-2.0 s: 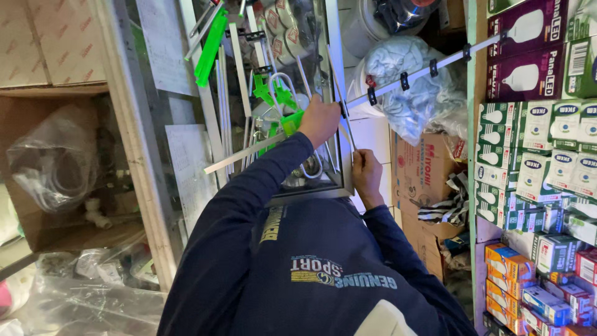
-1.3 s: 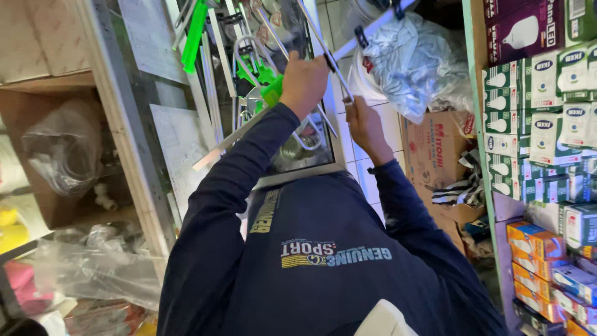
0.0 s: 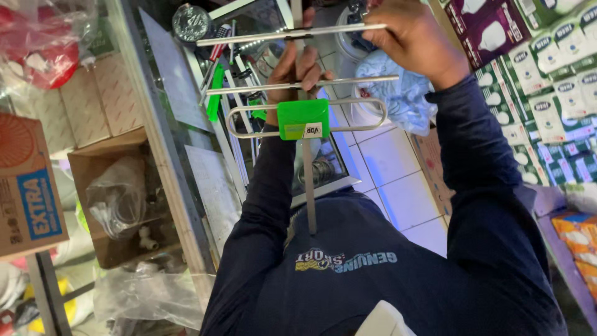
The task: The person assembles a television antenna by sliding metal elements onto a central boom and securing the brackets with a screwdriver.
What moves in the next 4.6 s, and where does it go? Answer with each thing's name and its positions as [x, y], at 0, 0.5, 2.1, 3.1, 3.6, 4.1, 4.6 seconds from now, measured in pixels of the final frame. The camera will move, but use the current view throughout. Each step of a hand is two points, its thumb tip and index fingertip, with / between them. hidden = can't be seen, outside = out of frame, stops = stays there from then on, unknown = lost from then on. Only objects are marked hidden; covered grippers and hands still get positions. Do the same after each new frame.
TV antenna with metal boom and green box: [303, 118] [300, 123] [310, 128] [249, 131] [244, 132] [239, 133] [256, 135]
left hand: [286, 46]/[306, 20] [270, 50]/[298, 25] [246, 69]/[317, 43] [207, 88]/[237, 96] unknown
right hand: [367, 36]/[370, 25] [430, 19]/[420, 6] [392, 35]/[393, 33] unknown

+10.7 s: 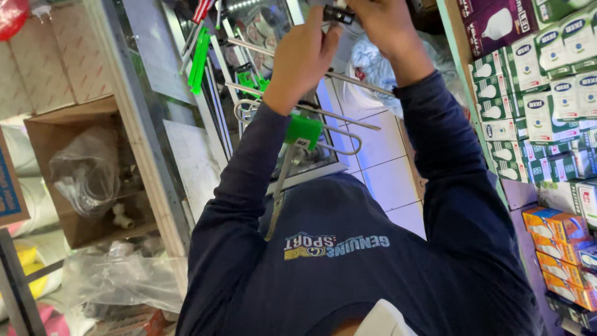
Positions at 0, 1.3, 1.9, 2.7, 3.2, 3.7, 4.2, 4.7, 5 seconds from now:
TV antenna with metal boom and green box: [303, 131] [291, 147] [309, 147] [343, 140] [345, 149] stops
silver aluminium antenna rod: hidden [374, 62] [427, 40] [541, 10] [541, 23] [546, 15] [557, 7] outside [585, 7]
left hand: [341, 32]/[326, 10] [316, 62]/[294, 59] [342, 58]/[348, 53] outside outside outside outside outside outside
right hand: outside [365, 106]/[370, 80] [392, 78]/[381, 72] [572, 26]/[579, 13] [563, 35]/[575, 22] [583, 34]/[591, 24] [588, 22]/[588, 22] outside outside

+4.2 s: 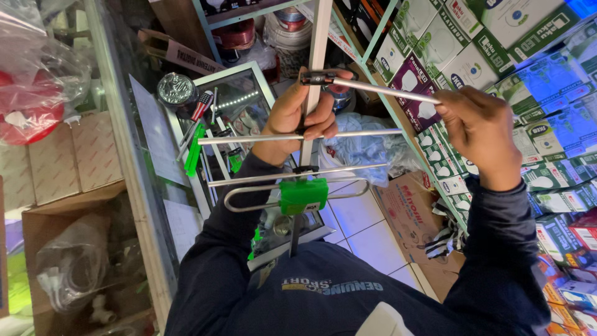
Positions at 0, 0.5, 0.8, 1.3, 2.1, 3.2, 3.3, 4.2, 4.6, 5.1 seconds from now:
silver aluminium antenna rod: [420, 97] [442, 94] [429, 96] [427, 94] [420, 93] [414, 83] [428, 82] [404, 79] [396, 70] [384, 67]
left hand: [302, 76]/[347, 76] [302, 77]/[351, 79] [301, 77]/[349, 77] [297, 73]/[347, 75] [297, 70]/[344, 68] [293, 68]/[341, 67] [294, 68]/[343, 66] [300, 74]/[348, 71] [299, 71]/[346, 66] [298, 70]/[346, 64]
right hand: [439, 103]/[439, 103] [450, 93]/[458, 92] [447, 97]/[452, 97] [436, 96]/[441, 95] [422, 104]/[432, 96] [410, 85]/[423, 81] [419, 83]/[432, 83] [402, 79]/[412, 78] [397, 70]/[401, 68] [385, 66]/[388, 65]

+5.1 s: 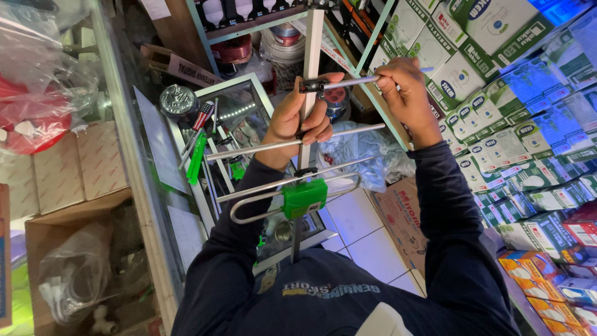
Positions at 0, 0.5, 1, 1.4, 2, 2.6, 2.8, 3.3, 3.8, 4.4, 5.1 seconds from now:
TV antenna with metal boom and green box: [304, 198] [306, 199] [303, 199] [305, 198] [304, 200] [306, 202] [311, 204] [312, 206] [311, 206] [312, 205] [315, 190]
silver aluminium antenna rod: [375, 78] [359, 80] [396, 84] [409, 92] [401, 97] [407, 98] [407, 95] [419, 104] [426, 107] [402, 95] [426, 66]
left hand: [293, 81]/[339, 75] [300, 84]/[345, 78] [297, 81]/[342, 73] [297, 80]/[345, 75] [297, 86]/[344, 79] [304, 86]/[352, 81] [314, 87]/[362, 84] [319, 90]/[366, 91] [319, 87]/[368, 88] [318, 89]/[369, 88] [314, 73]/[356, 66]
right hand: [376, 77]/[379, 76] [363, 78]/[362, 77] [400, 84]/[400, 80] [406, 92]/[411, 92] [406, 97]/[410, 95] [404, 99]/[410, 94] [400, 96]/[411, 88] [419, 102]/[426, 102] [421, 104]/[430, 109] [397, 101]/[409, 95] [423, 71]/[415, 72]

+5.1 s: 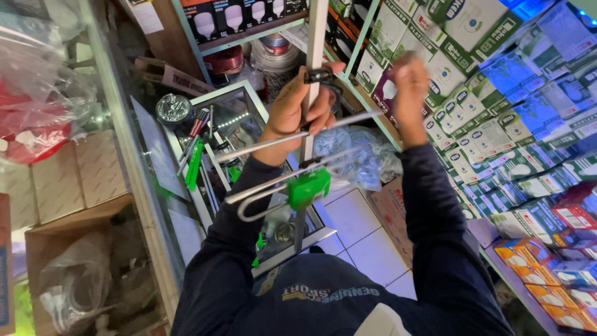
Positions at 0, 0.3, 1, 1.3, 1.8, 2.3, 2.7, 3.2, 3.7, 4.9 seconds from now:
TV antenna with metal boom and green box: [309, 187] [325, 165] [338, 109] [323, 100] [319, 93] [330, 72] [310, 95] [258, 123] [272, 136] [284, 99]
silver aluminium antenna rod: [407, 62] [436, 123] [370, 183] [350, 172] [344, 162] [343, 142] [326, 150] [317, 153] [337, 129] [348, 155]
left hand: [300, 74]/[340, 65] [318, 69]/[341, 61] [254, 107]/[292, 102] [233, 128]/[270, 118] [225, 142]/[257, 118] [267, 160]/[243, 127] [244, 166]/[227, 163] [249, 154]/[248, 154] [281, 118]/[287, 115] [282, 141]/[280, 106]
right hand: [404, 67]/[398, 69] [420, 129]/[414, 132] [362, 171]/[343, 175] [333, 171]/[312, 168] [314, 165]/[300, 154] [313, 144]/[303, 136] [303, 156]/[293, 150] [318, 160]/[317, 144] [342, 143]/[337, 132] [350, 160]/[343, 144]

